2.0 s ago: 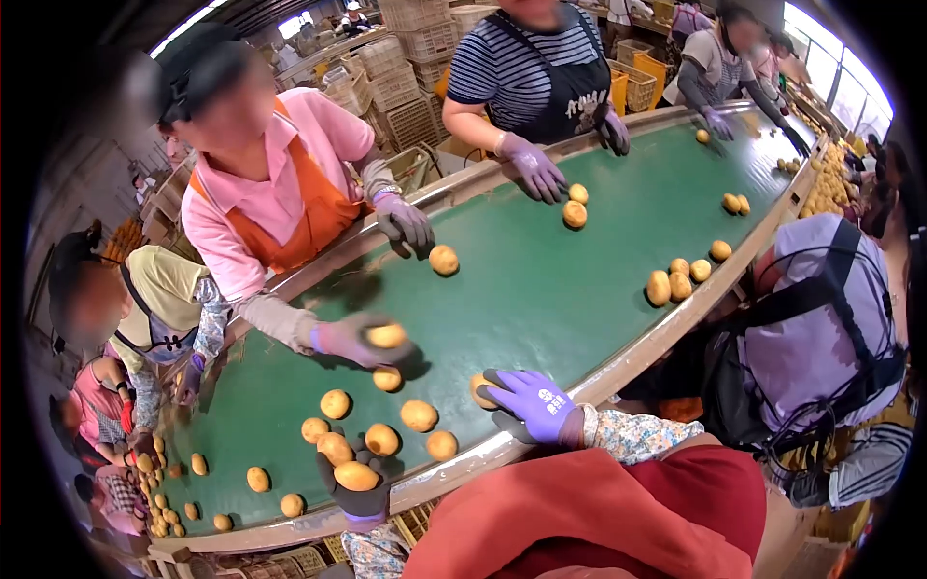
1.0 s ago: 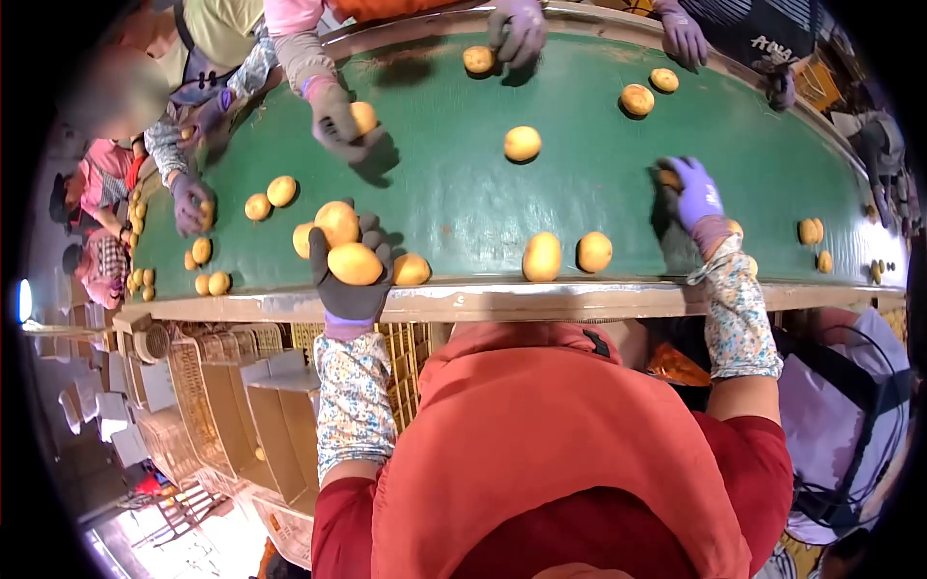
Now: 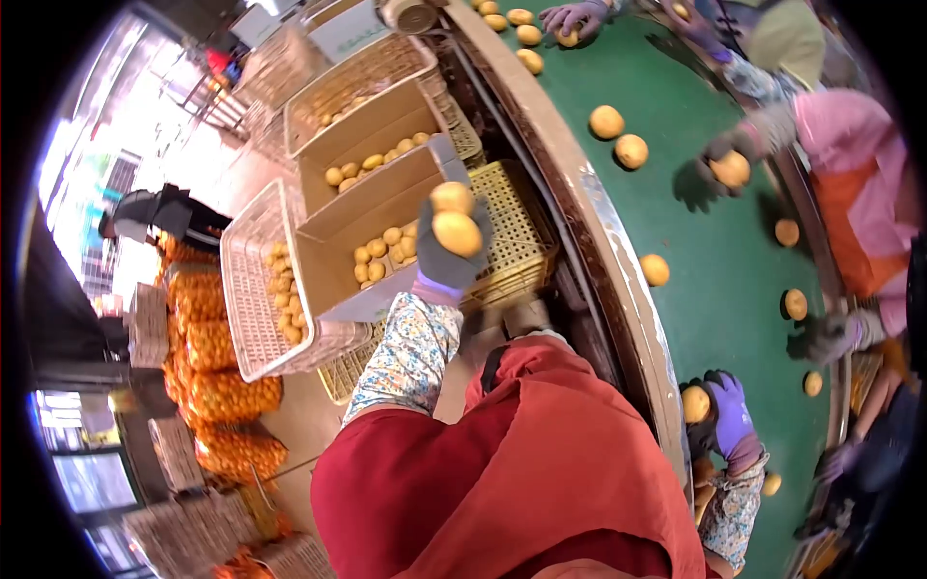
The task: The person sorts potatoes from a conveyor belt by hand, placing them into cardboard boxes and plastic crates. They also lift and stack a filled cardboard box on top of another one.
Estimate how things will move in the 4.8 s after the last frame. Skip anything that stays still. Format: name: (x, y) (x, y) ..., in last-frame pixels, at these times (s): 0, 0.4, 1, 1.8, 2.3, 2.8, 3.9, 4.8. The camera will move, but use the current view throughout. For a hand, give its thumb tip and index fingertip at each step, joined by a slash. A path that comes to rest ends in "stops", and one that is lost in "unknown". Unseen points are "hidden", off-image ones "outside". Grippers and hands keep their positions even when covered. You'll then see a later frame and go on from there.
large yellow potato: (695, 404) (716, 341) (750, 323) (771, 427) (288, 247) hidden hidden hidden
yellow potato: (655, 269) (655, 269) (655, 269) (750, 330) (288, 243) hidden hidden hidden
yellow potato: hidden hidden (752, 510) (752, 510) (752, 510) (752, 510) (750, 393) hidden
left hand: (426, 200)/(461, 194) (598, 310)/(617, 262) (675, 241)/(681, 195) (739, 296)/(756, 325) (311, 225)/(312, 211) (580, 183)/(592, 170) (707, 401)/(734, 378) (439, 209)/(439, 204)
right hand: (694, 422)/(701, 386) (703, 364)/(719, 319) (744, 347)/(744, 314) (764, 429)/(770, 410) (662, 331)/(659, 296) (725, 427)/(739, 407) (736, 432)/(738, 420) (691, 429)/(693, 412)

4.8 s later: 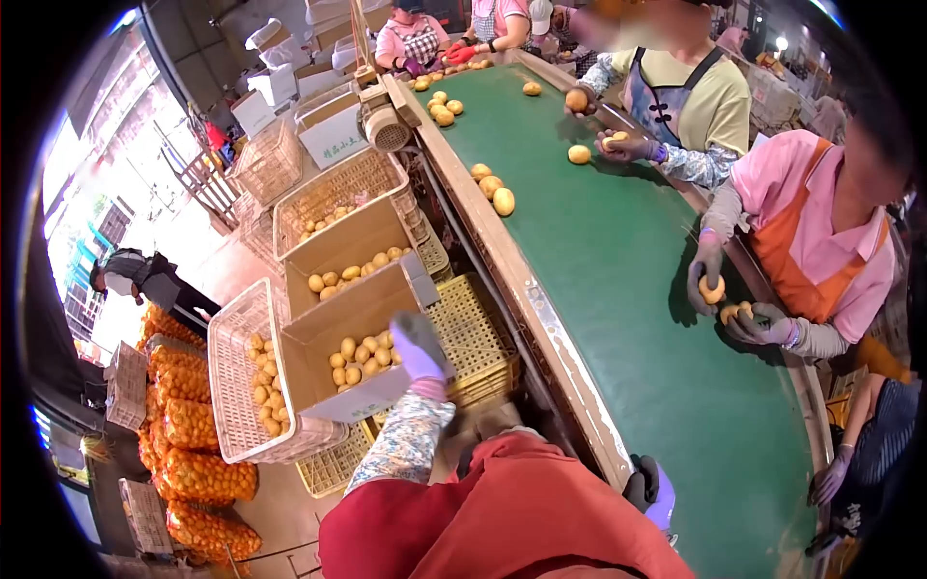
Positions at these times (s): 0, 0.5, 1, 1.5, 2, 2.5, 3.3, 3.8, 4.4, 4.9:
large oval potato: hidden outside outside outside outside (736, 539) (747, 388) (731, 381) (466, 339) hidden
left hand: (409, 317)/(409, 312) (624, 416)/(642, 402) (654, 338)/(658, 304) (689, 202)/(676, 204) (673, 444)/(683, 445) (639, 341)/(651, 332) (688, 414)/(697, 360) (669, 421)/(692, 361) (545, 349)/(539, 324) (318, 323)/(315, 323)
right hand: (638, 479)/(639, 465) (666, 500)/(674, 489) (677, 514)/(681, 506) (681, 507)/(688, 498) (692, 498)/(703, 491) (722, 542)/(741, 535) (750, 454)/(751, 429) (683, 408)/(684, 378) (603, 415)/(600, 390) (603, 408)/(599, 385)

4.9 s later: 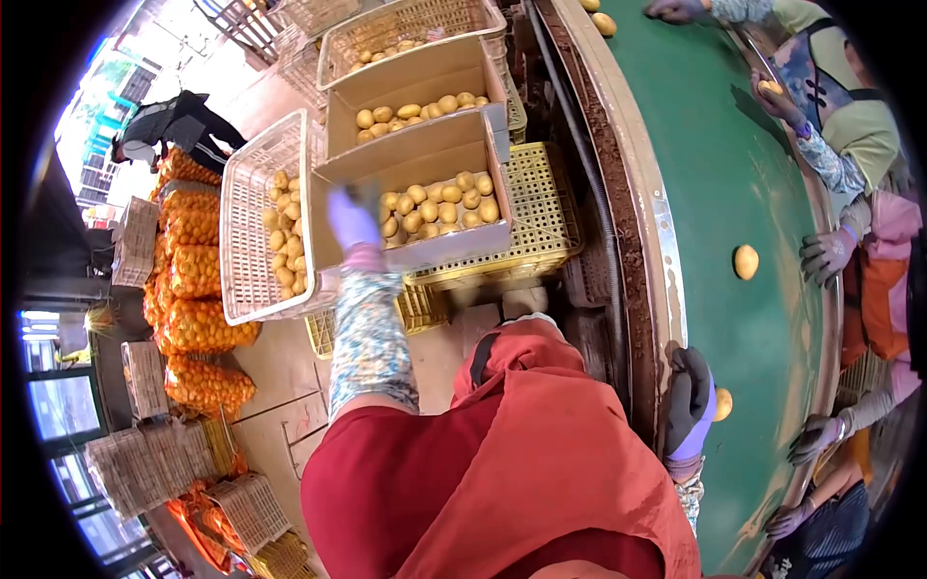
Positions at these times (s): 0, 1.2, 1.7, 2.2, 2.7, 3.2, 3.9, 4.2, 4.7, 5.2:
pale yellow potato: hidden hidden hidden hidden hidden hidden (395, 124) (332, 35) hidden hidden
left hand: (361, 176)/(356, 175) (527, 95)/(495, 97) (519, 104)/(512, 111) (383, 237)/(368, 221) (366, 264)/(354, 252) (317, 154)/(302, 155) (351, 164)/(337, 148) stops
right hand: (680, 380)/(685, 353) (680, 386)/(684, 378) (684, 382)/(690, 382) (682, 373)/(695, 362) (670, 384)/(695, 362) (545, 218)/(558, 178) (390, 126)/(400, 119) (330, 39)/(337, 24) (423, 120)/(418, 103) (393, 144)/(385, 144)

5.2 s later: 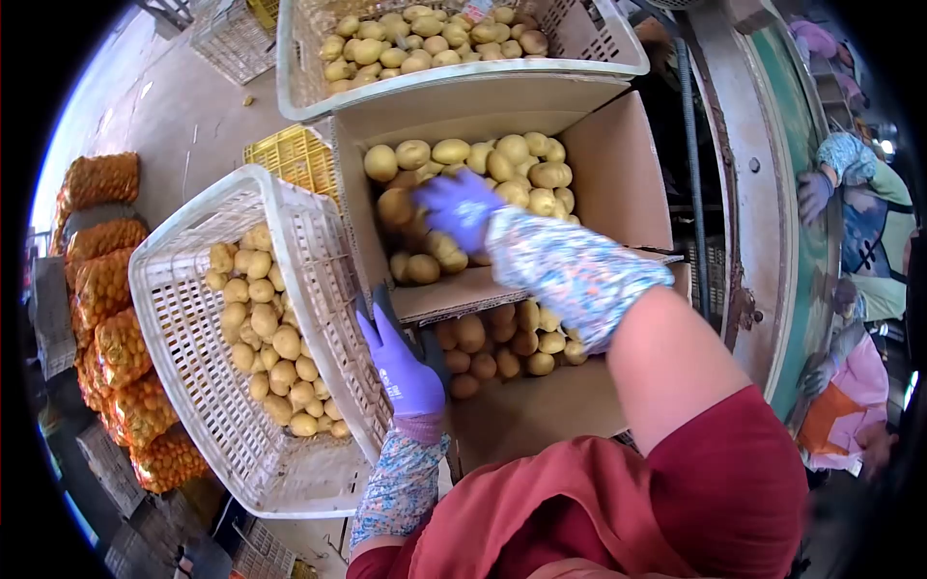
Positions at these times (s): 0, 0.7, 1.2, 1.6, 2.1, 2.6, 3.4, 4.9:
cardboard box of potatoes: (492, 195) (505, 193) (485, 206) (481, 210) (514, 194) (516, 196) (492, 207) (511, 217)
left hand: (418, 332)/(378, 286) (381, 268)/(348, 284) (373, 317)/(360, 308) (412, 318)/(339, 303) (457, 312)/(399, 279) (408, 275)/(398, 293) (453, 327)/(425, 297) (366, 342)/(336, 320)
right hand: (444, 232)/(424, 224) (645, 219)/(651, 221) (632, 236)/(639, 230) (632, 237)/(641, 234) (649, 224)/(650, 214) (654, 219)/(658, 215) (580, 197)/(574, 161) (688, 234)/(673, 232)

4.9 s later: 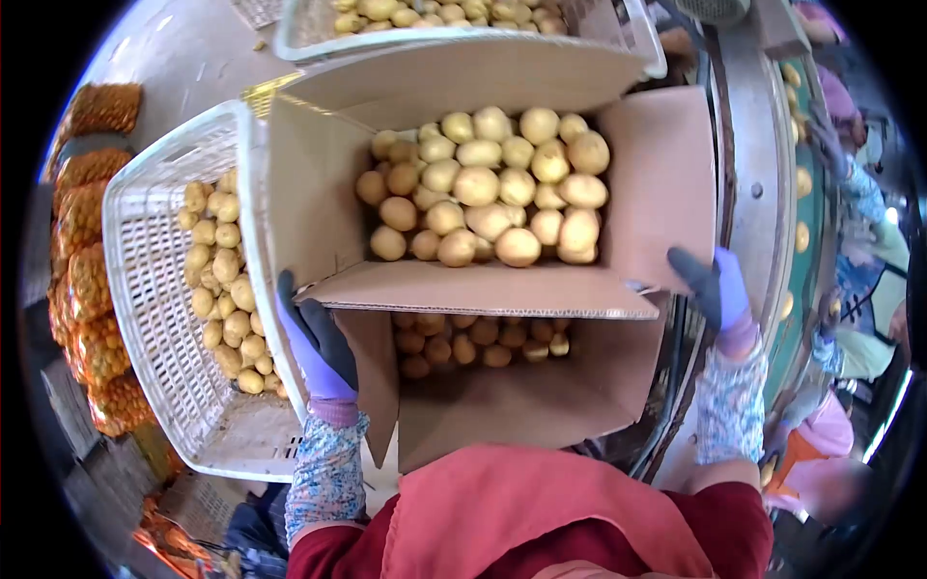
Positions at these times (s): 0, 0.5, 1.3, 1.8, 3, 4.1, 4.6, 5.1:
cardboard box of potatoes: (485, 188) (479, 183) (481, 166) (431, 449) stops
left hand: (313, 300)/(288, 273) (374, 281)/(343, 256) (370, 279)/(347, 255) (573, 433)/(581, 410) (631, 551)/(640, 546) (627, 559)/(637, 559) (622, 561)/(629, 566) (623, 565)/(637, 565)
right hand: (674, 243)/(659, 239) (633, 229)/(634, 218) (603, 442)/(631, 411) (627, 538)/(644, 524) outside/(584, 577) outside outside/(564, 577) outside/(620, 578)

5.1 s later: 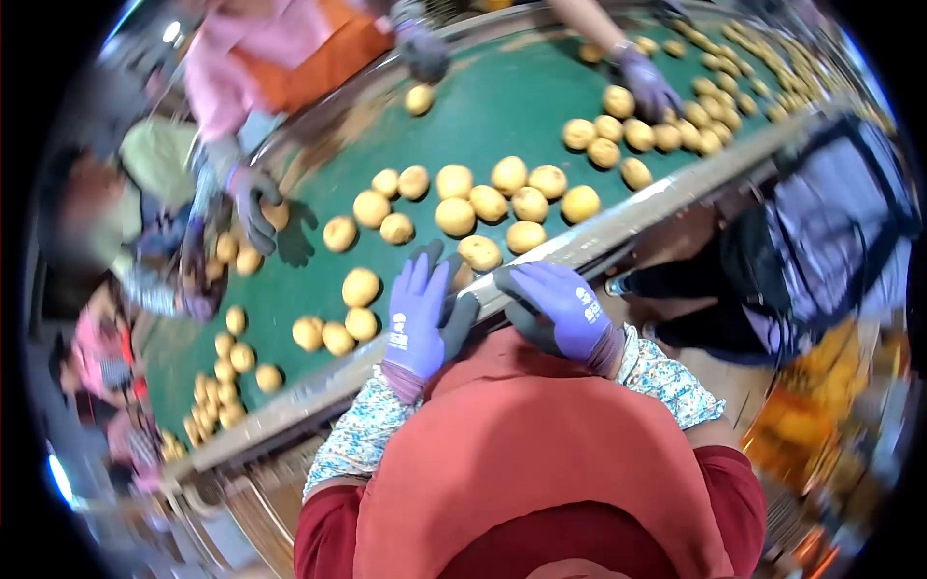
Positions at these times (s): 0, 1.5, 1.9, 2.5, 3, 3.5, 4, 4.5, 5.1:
blemished round potato: hidden (466, 259) (600, 288) hidden hidden hidden hidden hidden hidden
yellow potato: hidden hidden hidden hidden (604, 202) (649, 160) (682, 146) (766, 319) hidden
round yellow potato: hidden hidden hidden hidden (552, 217) (552, 217) (584, 186) (663, 382) hidden
left hand: (467, 300)/(457, 258) (433, 269)/(449, 243) (596, 319)/(590, 277) (584, 533)/(550, 557) (612, 220)/(583, 189) (674, 168)/(631, 154) (700, 153)/(662, 139) (769, 336)/(762, 306) (764, 338)/(752, 318)
right hand: (514, 310)/(506, 276) (663, 102)/(658, 78) (645, 146)/(617, 109) (694, 319)/(675, 331) (749, 155)/(743, 134) (776, 164)/(769, 147) (732, 166)/(723, 146) (767, 137)/(760, 113) (779, 167)/(769, 159)

